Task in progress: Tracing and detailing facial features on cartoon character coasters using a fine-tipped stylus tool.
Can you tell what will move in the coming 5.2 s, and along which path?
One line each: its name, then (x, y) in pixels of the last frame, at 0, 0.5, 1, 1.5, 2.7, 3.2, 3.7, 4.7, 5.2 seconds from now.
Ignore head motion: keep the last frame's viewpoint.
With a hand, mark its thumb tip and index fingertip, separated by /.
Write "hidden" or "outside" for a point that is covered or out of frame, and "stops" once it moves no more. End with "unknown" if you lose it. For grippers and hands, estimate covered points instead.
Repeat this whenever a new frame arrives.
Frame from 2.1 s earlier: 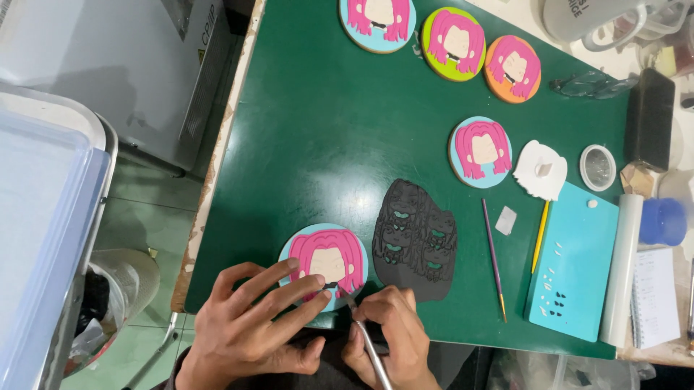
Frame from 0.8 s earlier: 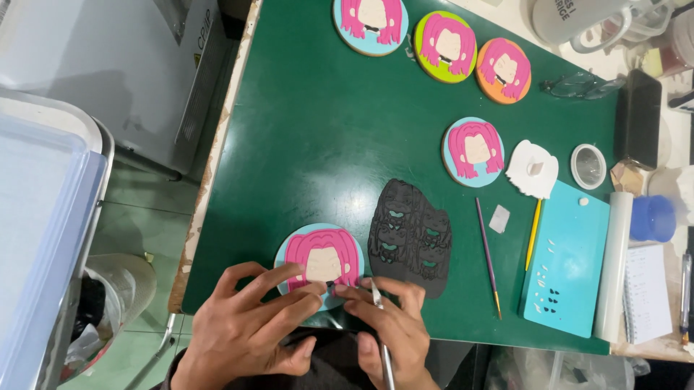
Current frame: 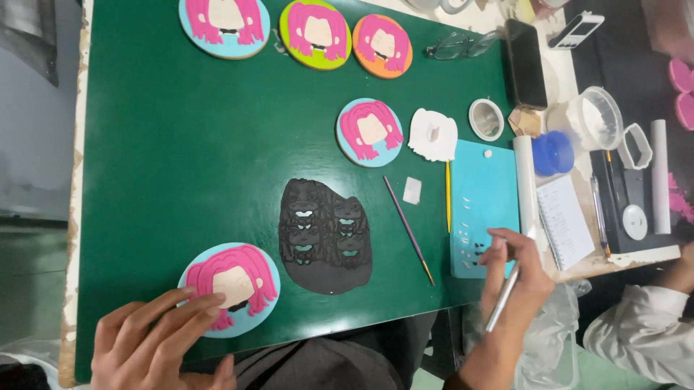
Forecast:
silver craft knife: (506, 288) (497, 265) (483, 259) (423, 340) (441, 359) (424, 366) (304, 347) (267, 356) (317, 338)
tiny white fondant piece: hidden hidden hidden (365, 329) (391, 343) (372, 347) hidden hidden hidden
left hand: (230, 349)/(216, 305) (230, 336)/(202, 300) (229, 338)/(204, 305) (341, 348)/(344, 329) (388, 350)/(385, 350) (369, 353)/(367, 349) (182, 338)/(178, 319) (185, 362)/(189, 331) (215, 355)/(220, 324)
right hand: (501, 237)/(494, 232) (470, 238)/(467, 235) (462, 240)/(460, 237) (371, 327)/(368, 322) (392, 341)/(392, 338) (374, 344)/(373, 343) (259, 316)/(259, 317) (236, 320)/(227, 313) (285, 310)/(279, 303)

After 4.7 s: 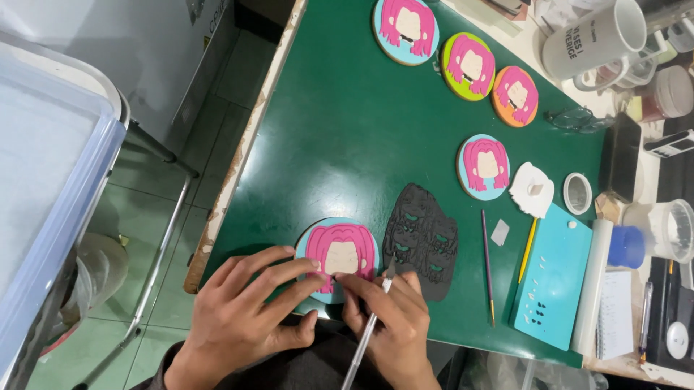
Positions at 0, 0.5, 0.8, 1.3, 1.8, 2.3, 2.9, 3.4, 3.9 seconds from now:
silver craft knife: (369, 328) (421, 329) (556, 341) (524, 334) (494, 328) (412, 339) (417, 335) (405, 334) (406, 333)
left hand: (318, 306)/(321, 280) (327, 310)/(338, 284) (325, 312)/(340, 281) (318, 304)/(336, 285) (319, 314)/(340, 288) (318, 318)/(318, 297) (312, 325)/(314, 314) (311, 322)/(318, 306) (311, 318)/(321, 303)
right hand: (346, 286)/(341, 277) (399, 294)/(387, 286) (568, 295)/(551, 282) (516, 291)/(508, 281) (474, 289)/(469, 279) (376, 337)/(371, 312) (381, 310)/(379, 296) (371, 303)/(366, 297) (373, 303)/(368, 298)

